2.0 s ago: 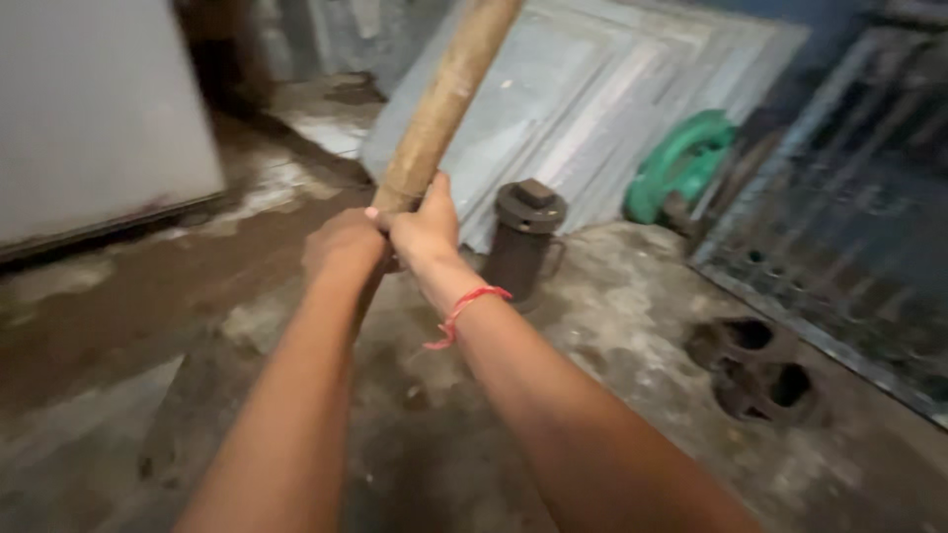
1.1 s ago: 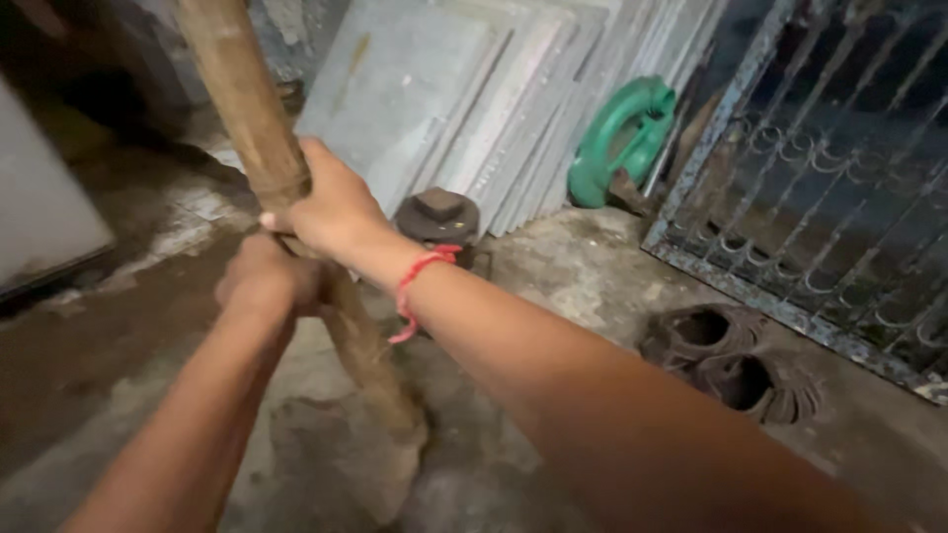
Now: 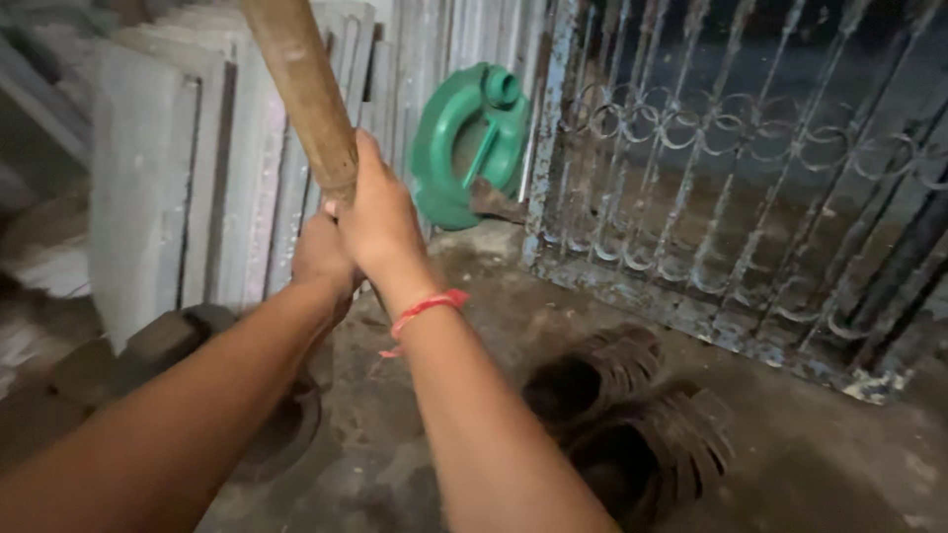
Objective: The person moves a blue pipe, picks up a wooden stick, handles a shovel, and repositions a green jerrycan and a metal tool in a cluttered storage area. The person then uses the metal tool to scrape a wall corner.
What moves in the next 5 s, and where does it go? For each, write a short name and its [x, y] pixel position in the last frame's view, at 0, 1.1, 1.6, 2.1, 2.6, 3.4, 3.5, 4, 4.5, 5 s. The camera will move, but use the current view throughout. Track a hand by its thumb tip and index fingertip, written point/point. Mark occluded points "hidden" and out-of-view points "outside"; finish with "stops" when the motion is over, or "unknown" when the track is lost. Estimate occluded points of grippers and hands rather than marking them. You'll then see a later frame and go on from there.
bamboo-handled shovel: [341, 192] [337, 150] [263, 162] [244, 151] [347, 116] [359, 130] [341, 126] [332, 148] [323, 157] [329, 166]
left hand: [362, 210]/[349, 228] [356, 151]/[377, 176] [310, 172]/[312, 172] [300, 169]/[301, 167] [370, 156]/[379, 165] [385, 166]/[372, 171] [370, 159]/[355, 168] [349, 168]/[344, 182] [352, 192]/[334, 194] [355, 179]/[317, 186]
right hand: [332, 199]/[359, 124] [317, 153]/[349, 115] [257, 171]/[264, 135] [252, 160]/[263, 146] [347, 136]/[366, 112] [348, 140]/[359, 100] [334, 141]/[342, 97] [323, 164]/[334, 129] [325, 177]/[339, 152] [339, 187]/[345, 168]

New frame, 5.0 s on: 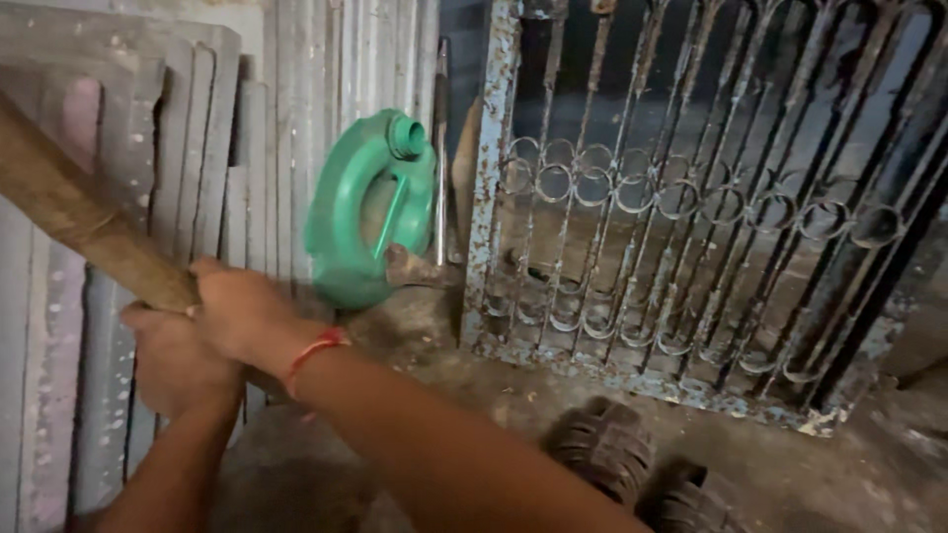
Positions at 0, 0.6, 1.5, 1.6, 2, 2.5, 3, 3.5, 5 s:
bamboo-handled shovel: [170, 284] [140, 262] [204, 284] stops
green plastic jerrycan: [370, 207] [370, 207] [370, 207] [370, 207] [384, 193] [363, 197] [382, 198] [361, 247] [390, 224]
left hand: [217, 294]/[145, 312] [148, 271]/[51, 288] [429, 138]/[413, 113] [421, 132]/[402, 106] [385, 197]/[337, 158] [364, 181]/[318, 149] [367, 166]/[359, 161] [355, 183]/[338, 181] [363, 167]/[351, 155]
right hand: [190, 311]/[195, 276] [168, 281]/[178, 243] [414, 138]/[407, 126] [412, 129]/[401, 115] [400, 189]/[406, 168] [391, 222]/[391, 196] [429, 209]/[420, 187] [440, 200]/[429, 185] [429, 236]/[420, 222]

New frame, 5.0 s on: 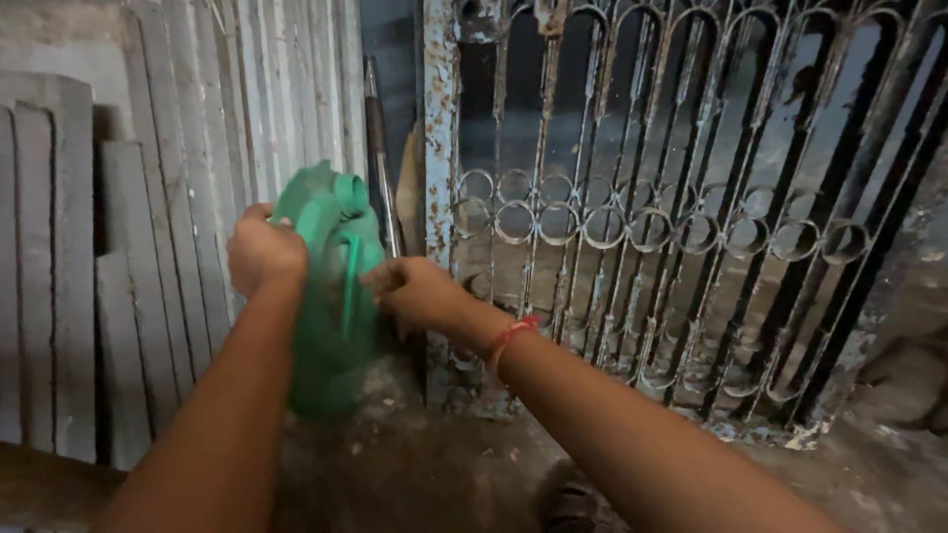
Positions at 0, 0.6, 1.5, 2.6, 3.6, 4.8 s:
green plastic jerrycan: [329, 284] [308, 293] [300, 280] [356, 204] [328, 220] [337, 239]
left hand: [286, 227]/[269, 212] [277, 280]/[237, 259] [261, 209]/[236, 204] [364, 253]/[357, 267] [297, 254]/[288, 269] [312, 236]/[303, 254]
right hand: [377, 303]/[364, 285] [295, 313]/[287, 291] [375, 302]/[366, 283] [381, 334]/[378, 317] [344, 277]/[337, 272] [338, 299]/[329, 279]

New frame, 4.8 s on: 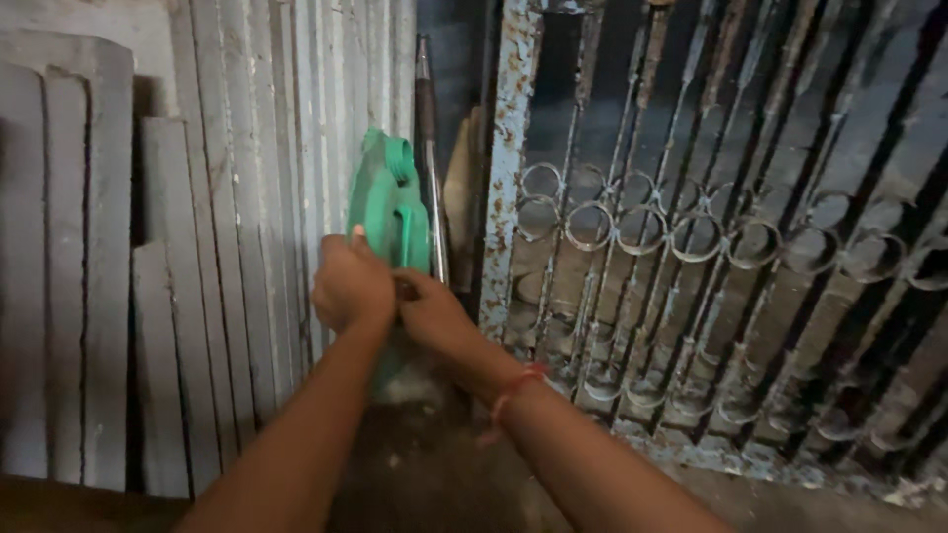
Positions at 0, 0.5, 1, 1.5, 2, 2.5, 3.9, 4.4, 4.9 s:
green plastic jerrycan: [388, 237] [384, 243] [369, 257] [383, 258] [379, 254] [378, 246] hidden hidden hidden
left hand: [360, 231]/[348, 250] [369, 218]/[328, 226] [330, 229]/[311, 238] [372, 216]/[338, 165] [370, 237]/[342, 202] [526, 181]/[524, 123] outside outside/[945, 433] outside
right hand: [384, 303]/[375, 278] [374, 284]/[369, 258] [381, 295]/[376, 269] [396, 292]/[392, 266] [431, 290]/[426, 270] [526, 207]/[515, 201] outside outside outside

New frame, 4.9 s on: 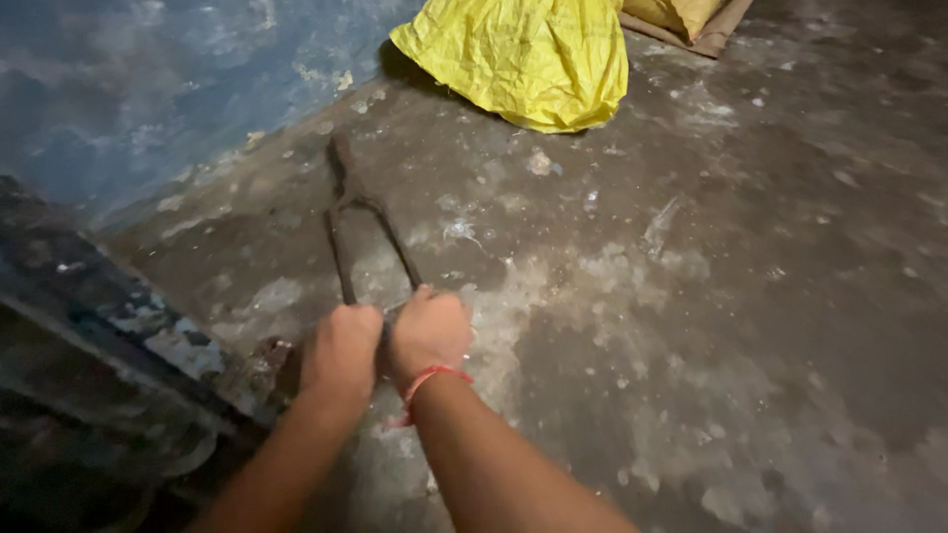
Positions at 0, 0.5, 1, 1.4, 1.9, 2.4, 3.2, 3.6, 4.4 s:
rusty two-pronged metal fork: [370, 244] [389, 289] [389, 285] [388, 286] [424, 296] [430, 287] [466, 295] stops
left hand: [356, 333]/[361, 336] [337, 400]/[336, 401] [419, 361]/[393, 392] [416, 411]/[419, 421] [372, 406]/[367, 402] [380, 412]/[374, 409] [373, 378]/[363, 374] [434, 354]/[436, 340] [355, 335]/[359, 331]
right hand: [418, 288]/[427, 307] [389, 364]/[396, 376] [416, 364]/[414, 374] [410, 389]/[420, 385] [403, 384]/[403, 400] [421, 367]/[420, 377] [456, 357]/[464, 354] [486, 341]/[507, 324] [493, 337]/[496, 306]

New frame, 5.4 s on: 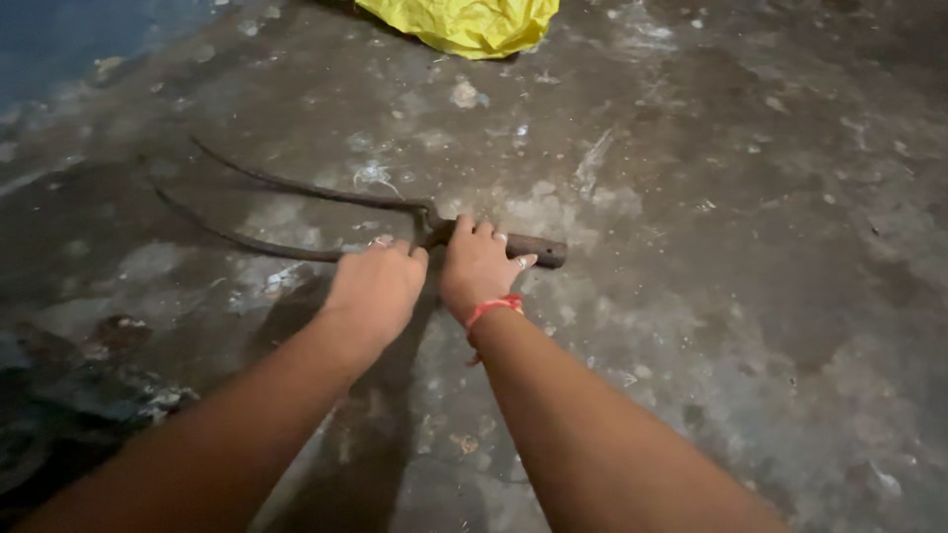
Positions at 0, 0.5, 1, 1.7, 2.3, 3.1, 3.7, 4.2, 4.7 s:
rusty two-pronged metal fork: [363, 222] [338, 237] [283, 218] hidden hidden hidden hidden hidden hidden
left hand: [399, 279]/[407, 266] [365, 309]/[359, 308] [302, 265]/[344, 300] unknown
right hand: [458, 257]/[464, 232] [401, 285]/[412, 277] [275, 246]/[324, 247] unknown

